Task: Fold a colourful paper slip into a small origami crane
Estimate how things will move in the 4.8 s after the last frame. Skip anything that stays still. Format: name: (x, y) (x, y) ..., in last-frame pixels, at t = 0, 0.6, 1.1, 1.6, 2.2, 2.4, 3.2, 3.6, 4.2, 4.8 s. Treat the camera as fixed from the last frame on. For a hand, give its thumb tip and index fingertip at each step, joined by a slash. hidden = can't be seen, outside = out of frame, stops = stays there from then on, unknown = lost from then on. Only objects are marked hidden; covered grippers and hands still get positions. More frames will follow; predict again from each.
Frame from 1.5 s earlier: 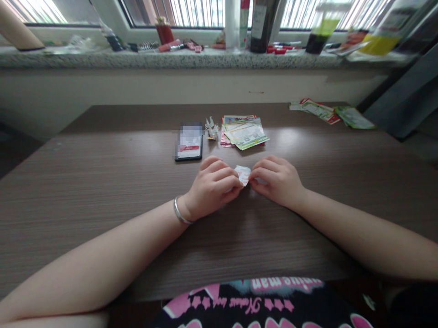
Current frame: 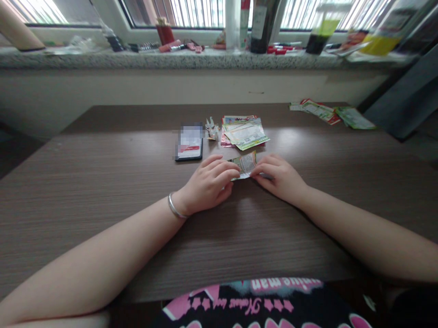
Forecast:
left hand: (232, 184)/(240, 179) (235, 182)/(236, 176) (233, 185)/(240, 181) (234, 189)/(243, 183) (237, 192)/(249, 189) (237, 192)/(249, 191) (237, 194)/(251, 193) (236, 195)/(249, 192) (238, 196)/(251, 192) (236, 195)/(249, 187)
right hand: (254, 176)/(252, 178) (254, 182)/(253, 185) (260, 180)/(255, 182) (256, 184)/(252, 184) (253, 178)/(252, 176) (252, 177)/(253, 174) (253, 170)/(253, 169) (255, 168)/(254, 168) (258, 170)/(256, 171) (257, 173)/(262, 170)

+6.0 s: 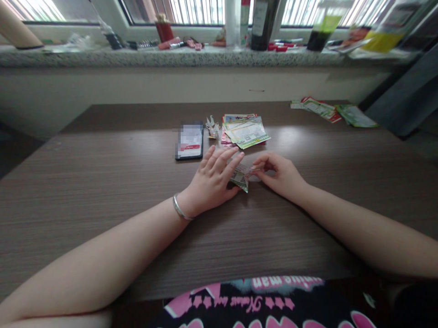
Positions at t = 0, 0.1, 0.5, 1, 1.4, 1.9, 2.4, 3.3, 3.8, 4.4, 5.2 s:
colourful printed paper slip: (243, 176) (243, 176) (242, 179) (242, 176) (238, 173) (240, 173) (239, 173) (240, 174) (239, 175) (241, 167) (244, 170)
left hand: (238, 184)/(244, 156) (237, 186)/(245, 157) (241, 190)/(248, 163) (241, 184)/(244, 173) (243, 179)/(237, 170) (242, 185)/(244, 166) (243, 180)/(244, 171) (243, 177)/(247, 172) (246, 180)/(249, 170) (241, 174)/(241, 162) (239, 183)/(240, 183)
right hand: (256, 173)/(254, 167) (254, 173)/(254, 169) (252, 178)/(252, 171) (251, 177)/(254, 174) (248, 184)/(250, 176) (250, 175)/(249, 170) (251, 177)/(251, 173) (252, 176)/(252, 177) (254, 175)/(254, 176) (254, 173)/(253, 173) (255, 180)/(251, 175)

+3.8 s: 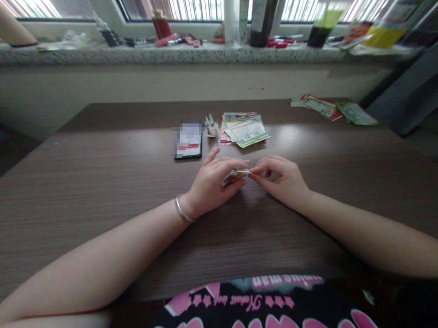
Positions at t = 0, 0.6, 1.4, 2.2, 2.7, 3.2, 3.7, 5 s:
left hand: (244, 181)/(247, 170) (239, 175)/(239, 162) (238, 183)/(238, 183) (234, 188)/(241, 184) (235, 196)/(245, 192) (234, 195)/(244, 191) (236, 196)/(244, 191) (236, 198)/(244, 194)
right hand: (252, 175)/(252, 177) (252, 174)/(251, 173) (253, 180)/(249, 175) (258, 183)/(249, 188) (260, 185)/(251, 181) (256, 186)/(255, 184) (256, 190)/(254, 190) (253, 178)/(254, 177)

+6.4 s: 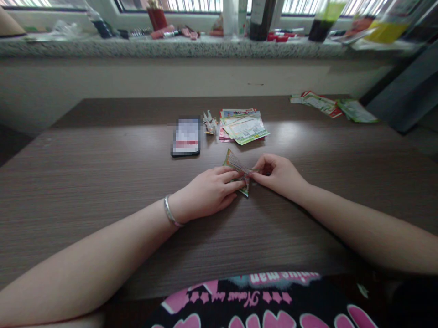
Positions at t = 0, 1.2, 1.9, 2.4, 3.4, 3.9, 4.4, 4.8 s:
colourful printed paper slip: (239, 171) (242, 180) (237, 179) (236, 174) stops
left hand: (236, 194)/(246, 184) (236, 186)/(248, 156) (249, 193)/(245, 152) (247, 186)/(246, 163) (250, 193)/(236, 139) (244, 185)/(239, 141) (245, 181)/(245, 156) (243, 176)/(245, 168)
right hand: (249, 175)/(257, 174) (252, 176)/(255, 175) (251, 174)/(253, 173) (253, 170)/(256, 168) (246, 177)/(246, 174) (247, 174)/(246, 173) (249, 173)/(249, 172) (250, 175)/(250, 177)

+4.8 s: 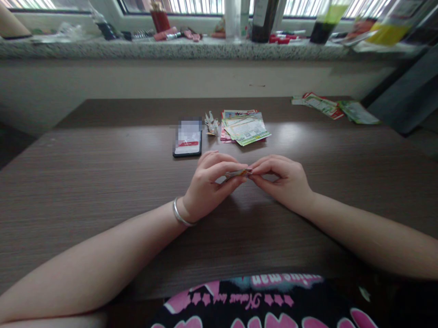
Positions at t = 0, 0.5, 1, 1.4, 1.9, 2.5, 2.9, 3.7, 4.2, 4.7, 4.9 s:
left hand: (245, 178)/(247, 170) (247, 181)/(243, 171) (245, 178)/(242, 176) (245, 177)/(241, 176) (245, 179)/(240, 178) (246, 180)/(243, 178) (245, 181)/(242, 179) stops

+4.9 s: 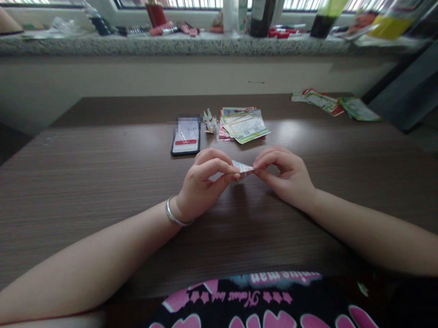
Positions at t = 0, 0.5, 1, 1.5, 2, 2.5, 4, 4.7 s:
left hand: (241, 176)/(237, 176) (241, 175)/(237, 174) (243, 175)/(239, 177) (242, 178)/(241, 177) (242, 177)/(239, 181) (242, 180)/(237, 185) (235, 172)/(234, 170) (232, 180)/(240, 183)
right hand: (254, 171)/(256, 172) (258, 167)/(257, 169) (252, 176)/(249, 176) (250, 178)/(249, 178) (250, 178)/(249, 180) (249, 178)/(248, 179) (253, 171)/(251, 172) (253, 172)/(245, 166)

